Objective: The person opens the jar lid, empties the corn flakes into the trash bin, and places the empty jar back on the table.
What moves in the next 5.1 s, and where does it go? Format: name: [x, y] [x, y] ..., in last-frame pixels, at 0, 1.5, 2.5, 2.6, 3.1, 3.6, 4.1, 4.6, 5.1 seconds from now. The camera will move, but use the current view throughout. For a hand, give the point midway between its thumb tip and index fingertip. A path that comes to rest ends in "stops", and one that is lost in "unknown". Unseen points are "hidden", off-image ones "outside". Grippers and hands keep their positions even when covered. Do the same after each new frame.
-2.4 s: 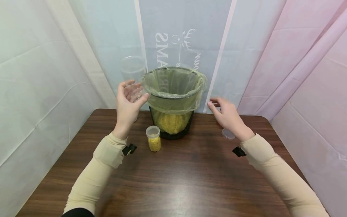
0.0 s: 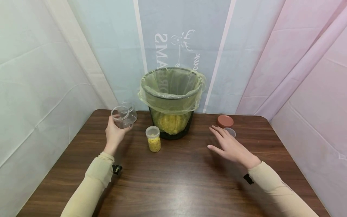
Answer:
left hand: [126, 122] [124, 126] [124, 127] [124, 127] [122, 124] [116, 122] [117, 123] [125, 126] [131, 130]
right hand: [213, 138] [223, 140] unknown

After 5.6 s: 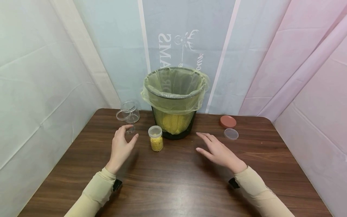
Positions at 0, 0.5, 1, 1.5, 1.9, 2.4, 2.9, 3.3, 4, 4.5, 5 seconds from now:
clear jar of corn flakes: [156, 140] [156, 140] [156, 140] [156, 140] [156, 140] [155, 140] [155, 140] [154, 140] [158, 143] [165, 143] [172, 139]
clear plastic lid: [155, 131] [155, 131] [155, 131] [155, 131] [155, 131] [154, 131] [154, 131] [153, 131] [159, 133] [168, 132] [180, 128]
left hand: [136, 131] [137, 131] [136, 130] [136, 131] [137, 131] [138, 132] [140, 133] [141, 133] [147, 138] [157, 140] [169, 142]
right hand: [200, 142] [183, 141] [171, 139] [164, 139] [160, 136] [157, 134] [156, 134] [154, 135] [159, 137] [168, 136] [179, 132]

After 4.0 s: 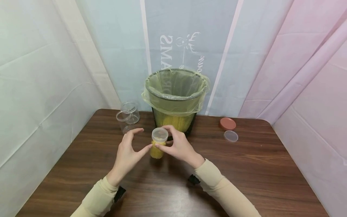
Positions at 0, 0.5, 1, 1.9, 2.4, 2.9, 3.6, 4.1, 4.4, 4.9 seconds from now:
clear jar of corn flakes: [158, 145] [166, 145] [173, 140] [183, 141] [182, 142] [183, 143] [183, 145] [183, 146] stops
clear plastic lid: [160, 134] [169, 133] [181, 130] [196, 130] [196, 131] [197, 133] [199, 135] [200, 138] stops
left hand: [148, 139] [158, 142] [170, 144] [183, 147] [183, 147] [183, 148] [185, 149] [186, 151] [188, 155] [187, 155]
right hand: [160, 138] [169, 138] [180, 133] [195, 133] [194, 134] [200, 125] [199, 131] [202, 133] stops

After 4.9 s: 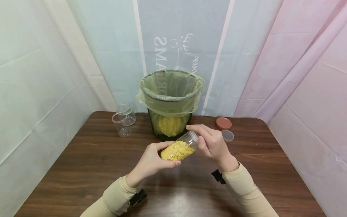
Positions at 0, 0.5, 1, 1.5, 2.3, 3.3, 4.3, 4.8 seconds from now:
clear plastic lid: [194, 138] [196, 135] [195, 136] [193, 136] [197, 136] [194, 134] [194, 139] [200, 130]
right hand: [196, 133] [199, 122] [195, 128] [193, 131] [199, 125] [194, 132] [196, 138] [201, 130]

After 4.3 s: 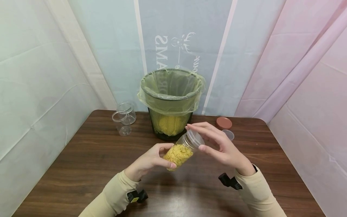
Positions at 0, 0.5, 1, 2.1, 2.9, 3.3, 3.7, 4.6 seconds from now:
clear jar of corn flakes: [181, 151] [180, 149] [178, 145] [166, 139] [156, 137] [151, 136] [148, 136] [146, 136]
clear plastic lid: [195, 139] [201, 130] [206, 129] [215, 132] [221, 136] [224, 138] [226, 141] [229, 144]
left hand: [182, 161] [183, 158] [181, 152] [171, 147] [162, 143] [157, 143] [154, 143] [152, 143]
right hand: [197, 138] [202, 130] [207, 129] [216, 133] [222, 136] [225, 139] [227, 141] [230, 144]

